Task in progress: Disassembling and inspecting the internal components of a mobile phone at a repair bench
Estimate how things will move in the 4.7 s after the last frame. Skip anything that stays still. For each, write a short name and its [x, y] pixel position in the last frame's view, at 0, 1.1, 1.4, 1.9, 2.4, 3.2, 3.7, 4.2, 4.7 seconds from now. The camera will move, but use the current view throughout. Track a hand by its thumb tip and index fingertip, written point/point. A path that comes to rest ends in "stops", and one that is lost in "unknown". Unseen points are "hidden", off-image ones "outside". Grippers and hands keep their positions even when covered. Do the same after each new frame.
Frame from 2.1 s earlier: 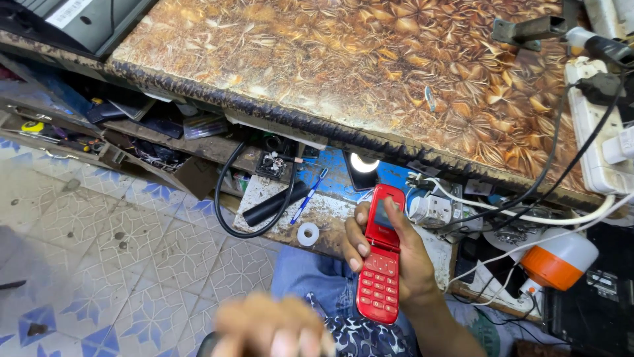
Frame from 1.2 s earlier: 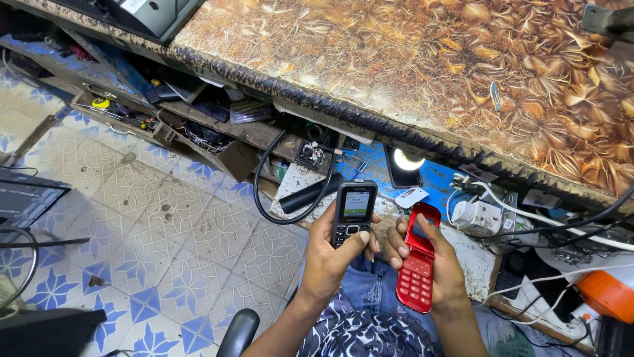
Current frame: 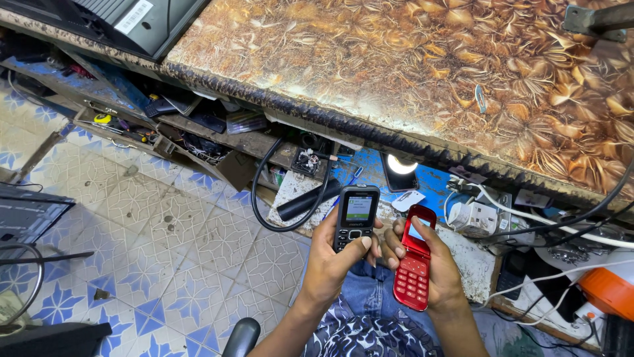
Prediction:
red flip phone: [415, 258] [431, 266] [432, 267] [431, 267] [431, 268] [429, 267] [388, 307] [362, 354] [409, 337]
black keypad phone: [357, 220] [366, 213] [368, 214] [369, 215] [369, 216] [369, 217] [316, 244] [344, 239] [367, 193]
left hand: [372, 237]/[376, 220] [379, 231]/[381, 217] [381, 232]/[384, 218] [382, 232]/[384, 219] [382, 233]/[384, 220] [382, 233]/[384, 221] [311, 235]/[315, 233] [345, 246]/[342, 242] [364, 192]/[359, 184]
right hand: [415, 220]/[399, 234] [470, 237]/[400, 240] [467, 238]/[401, 241] [467, 238]/[401, 241] [466, 238]/[401, 243] [463, 236]/[400, 241] [379, 280]/[362, 285] [357, 354]/[342, 345] [404, 333]/[388, 321]

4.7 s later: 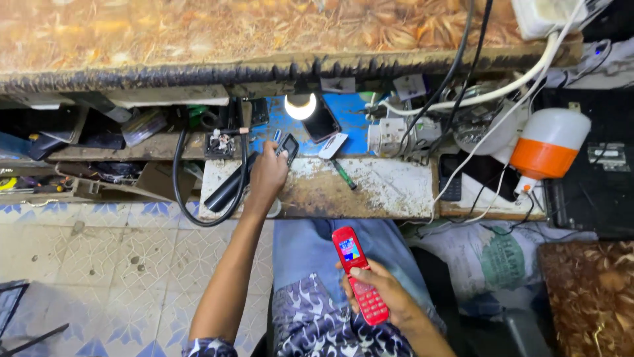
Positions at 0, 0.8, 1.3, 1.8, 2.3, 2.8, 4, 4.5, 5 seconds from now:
red flip phone: [360, 275] [343, 198] [303, 196] [312, 200] [319, 202] [314, 201] [303, 192] stops
black phone battery: hidden hidden [312, 213] [317, 223] [319, 226] [329, 228] hidden hidden hidden
left hand: [283, 153]/[276, 147] [336, 193]/[346, 183] [287, 190]/[319, 179] [298, 194]/[337, 182] [310, 194]/[346, 191] [300, 191]/[339, 185] [283, 182]/[328, 167] [286, 186]/[321, 178] [288, 188]/[330, 179]
right hand: [351, 272]/[338, 268] [341, 219]/[340, 185] [323, 230]/[320, 211] [325, 243]/[323, 213] [325, 243]/[325, 216] [320, 240]/[324, 228] [362, 200]/[355, 195] [336, 194]/[329, 192] [350, 196]/[343, 188]

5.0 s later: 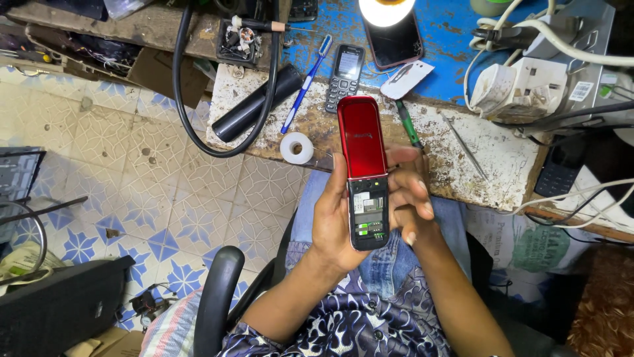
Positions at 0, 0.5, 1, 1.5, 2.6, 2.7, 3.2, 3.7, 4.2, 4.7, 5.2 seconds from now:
red flip phone: [365, 175] [374, 182] [376, 183] [361, 178] [373, 179] [372, 180] [342, 182] [319, 187] [308, 168] [307, 163] [291, 175]
left hand: [337, 155]/[410, 160] [343, 167]/[433, 168] [347, 165]/[434, 171] [337, 167]/[409, 158] [356, 166]/[414, 174] [356, 165]/[413, 175] [346, 165]/[364, 165] [329, 161]/[328, 175] [321, 145]/[326, 169] [324, 150]/[323, 157] [282, 166]/[310, 145]
right hand: [412, 167]/[410, 158] [399, 187]/[409, 166] [400, 184]/[411, 173] [410, 233]/[420, 226] [369, 235]/[370, 224] [368, 235]/[371, 225] [372, 245]/[368, 231] [365, 237]/[358, 221] [358, 228]/[353, 212] [354, 228]/[352, 214] [339, 217]/[338, 210]

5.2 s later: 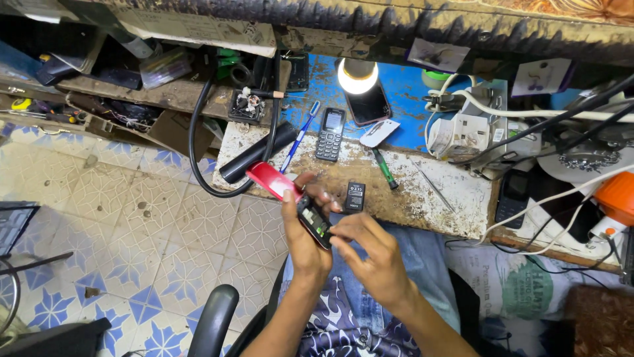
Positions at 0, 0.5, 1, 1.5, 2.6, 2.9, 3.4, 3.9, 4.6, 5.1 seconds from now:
red flip phone: [294, 202] [286, 213] [283, 213] [278, 216] [275, 219] [275, 220] [271, 220] [277, 219] [283, 220] [288, 217]
white phone back cover: [379, 133] [372, 141] [381, 137] [367, 151] [353, 158] stops
left hand: [287, 194]/[310, 178] [272, 206]/[300, 185] [269, 206]/[296, 189] [265, 207]/[294, 190] [263, 210]/[291, 193] [263, 210]/[291, 193] [258, 211]/[287, 195] [264, 211]/[293, 195] [271, 210]/[299, 195] [277, 208]/[304, 194]
right hand: [335, 236]/[334, 229] [378, 133]/[378, 127] [370, 155]/[377, 151] [363, 172]/[365, 175] [354, 148]/[360, 137] [357, 147]/[357, 136] [365, 144]/[363, 135] [367, 161]/[358, 149] [367, 158]/[367, 154] [373, 158]/[373, 155]

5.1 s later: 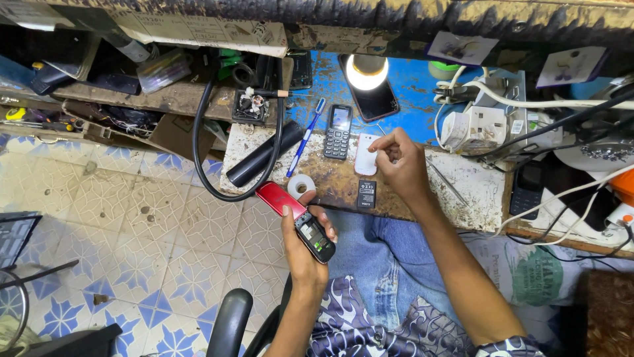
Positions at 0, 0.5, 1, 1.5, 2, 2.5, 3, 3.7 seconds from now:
red flip phone: [297, 218] [299, 218] [308, 210] [328, 208] [325, 211] [329, 212] [347, 214] [337, 206]
thin metal pin: hidden [374, 155] [383, 150] [351, 235] [357, 233] [358, 231] [364, 232] [357, 228]
left hand: [286, 210]/[312, 193] [287, 210]/[314, 193] [285, 206]/[324, 191] [312, 203]/[347, 219] [320, 214]/[348, 222] [335, 216]/[348, 223] [349, 206]/[357, 227] [341, 199]/[349, 215]
right hand: [381, 153]/[381, 150] [374, 151]/[373, 145] [381, 160]/[371, 152] [364, 243]/[357, 230] [366, 240]/[363, 233] [367, 239]/[361, 240] [370, 238]/[372, 240] [361, 231]/[361, 234]

